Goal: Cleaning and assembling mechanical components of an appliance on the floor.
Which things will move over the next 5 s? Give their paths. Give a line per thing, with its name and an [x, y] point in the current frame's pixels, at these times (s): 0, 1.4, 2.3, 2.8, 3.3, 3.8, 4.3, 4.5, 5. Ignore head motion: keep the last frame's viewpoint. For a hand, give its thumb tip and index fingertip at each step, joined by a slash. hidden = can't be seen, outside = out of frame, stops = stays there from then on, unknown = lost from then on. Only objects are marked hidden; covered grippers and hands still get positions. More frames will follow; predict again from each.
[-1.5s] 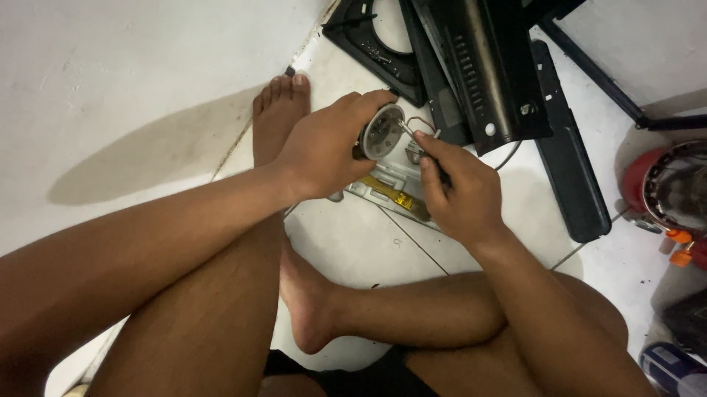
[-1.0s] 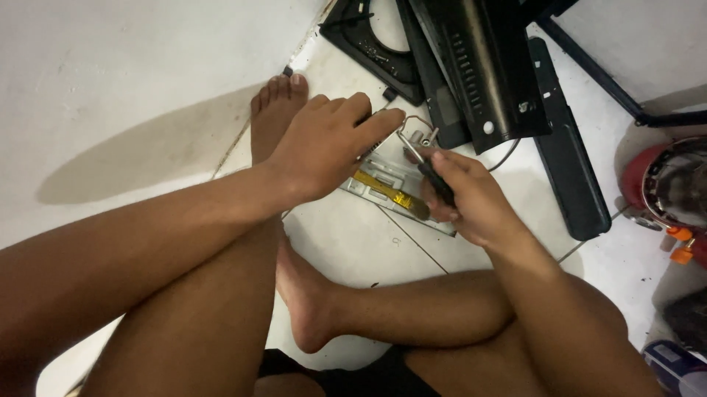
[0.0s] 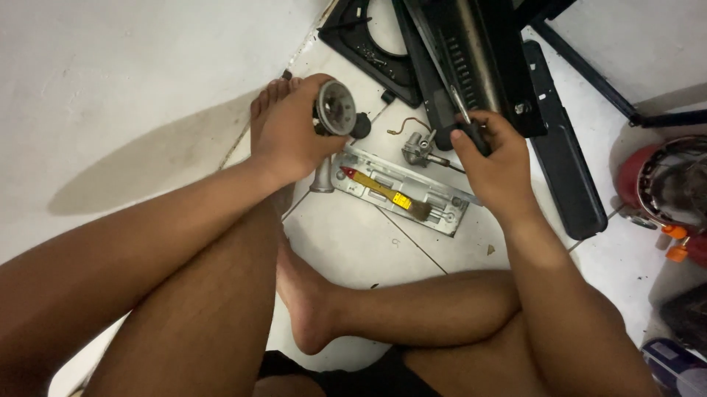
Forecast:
metal gas burner with tube: [333, 119] [338, 125] [343, 121] [358, 127] [365, 129] [373, 161] [391, 148] [384, 136] [377, 132]
black-handled screwdriver: [472, 130] [452, 133] [454, 139] [458, 143] [420, 193] [430, 196] [452, 171] [446, 167] [439, 164]
left hand: [341, 136]/[330, 74] [348, 145]/[331, 98] [354, 138]/[335, 86] [373, 152]/[358, 91] [394, 136]/[362, 105] [401, 140]/[363, 144] [377, 127]/[358, 145] [374, 120]/[349, 132] [368, 120]/[345, 123]
right hand: [455, 135]/[459, 121] [443, 141]/[444, 126] [442, 155]/[443, 142] [441, 151]/[435, 140] [381, 219]/[383, 161] [391, 198]/[386, 171] [420, 174]/[419, 143] [414, 175]/[422, 133] [407, 177]/[415, 148]

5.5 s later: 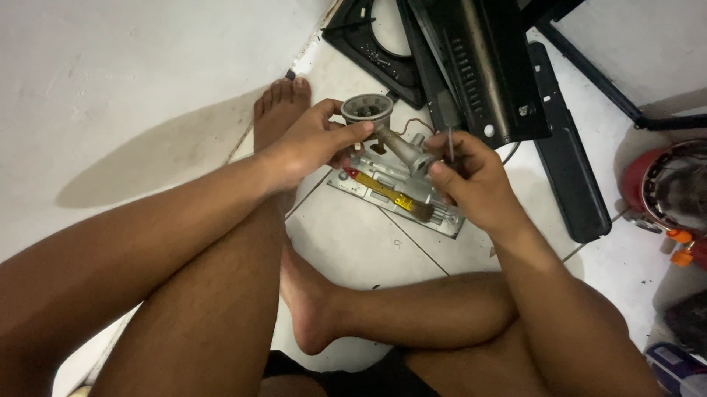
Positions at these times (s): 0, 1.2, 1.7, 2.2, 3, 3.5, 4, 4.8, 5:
metal gas burner with tube: [384, 131] [400, 170] [395, 187] [387, 178] [374, 165] [372, 168] [372, 174] [369, 168] [372, 160]
black-handled screwdriver: [453, 158] [462, 167] [442, 176] [429, 187] [414, 190] [412, 191] [420, 183] [416, 177] [419, 171]
left hand: [371, 124]/[356, 117] [384, 174]/[360, 171] [385, 210]/[376, 144] [385, 197]/[395, 164] [365, 178]/[381, 152] [364, 181]/[380, 157] [363, 187]/[376, 163] [362, 179]/[376, 154] [363, 172]/[378, 145]
right hand: [432, 167]/[431, 147] [441, 191]/[433, 161] [430, 199]/[419, 174] [422, 204]/[401, 164] [417, 208]/[395, 169] [426, 205]/[404, 176] [433, 178]/[418, 159] [426, 181]/[419, 160] [422, 181]/[424, 152]

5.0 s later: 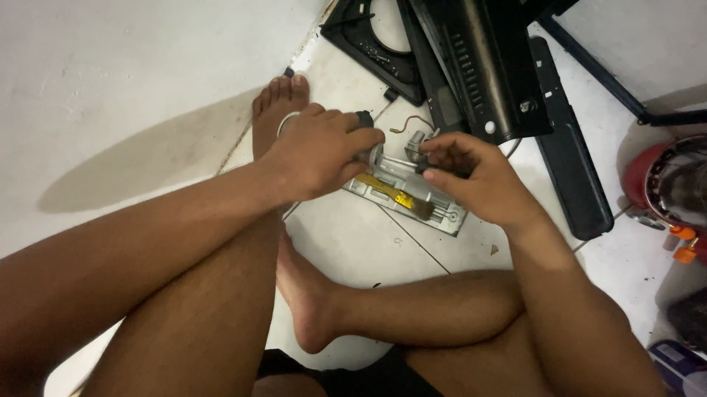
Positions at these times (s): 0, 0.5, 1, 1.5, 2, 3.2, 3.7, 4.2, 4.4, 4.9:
metal gas burner with tube: [370, 156] [336, 109] [334, 107] [338, 109] [337, 107] [343, 115] [341, 116] [341, 111] [336, 90] [330, 78]
black-handled screwdriver: [418, 167] [426, 152] [424, 153] [422, 152] [421, 152] [438, 155] stops
left hand: [361, 167]/[376, 140] [330, 125]/[342, 96] [332, 123]/[343, 93] [336, 116]/[346, 91] [339, 119]/[345, 93] [339, 129]/[350, 103] [335, 135]/[345, 104] [336, 136]/[345, 104] [329, 131]/[343, 105] [327, 140]/[336, 102]
right hand: [421, 176]/[422, 147] [440, 159]/[432, 141] [439, 159]/[430, 143] [437, 161]/[427, 145] [437, 160]/[426, 144] [432, 167]/[432, 143] stops

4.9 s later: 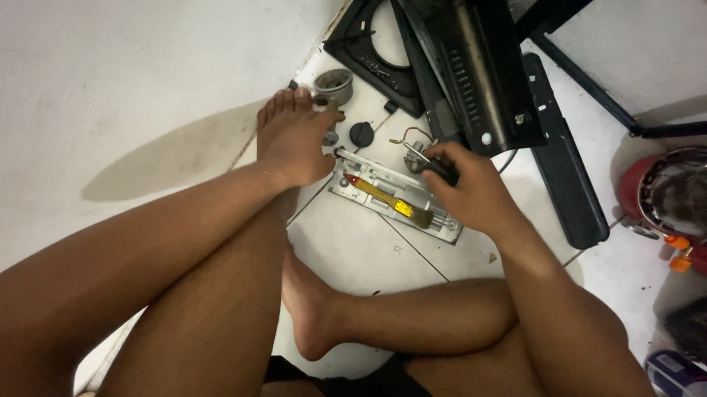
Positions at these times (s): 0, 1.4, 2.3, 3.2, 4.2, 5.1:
metal gas burner with tube: [333, 94] [337, 88] [341, 106] [361, 89] [354, 106] [354, 106]
black-handled screwdriver: [434, 165] [454, 191] [452, 198] [446, 198] stops
silver metal base plate: [398, 200] [420, 215] [419, 220] [415, 220] stops
yellow paintbrush: [390, 202] [416, 218] [415, 226] [411, 224] stops
left hand: [329, 153]/[338, 116] [338, 135]/[335, 143] [357, 162]/[349, 151] [344, 100]/[356, 76] [397, 139]/[406, 126] [371, 105]/[369, 103]
right hand: [427, 177]/[425, 159] [454, 208]/[444, 191] [457, 218]/[441, 184] [449, 219]/[441, 206] [447, 223]/[440, 207] [445, 223]/[437, 206]

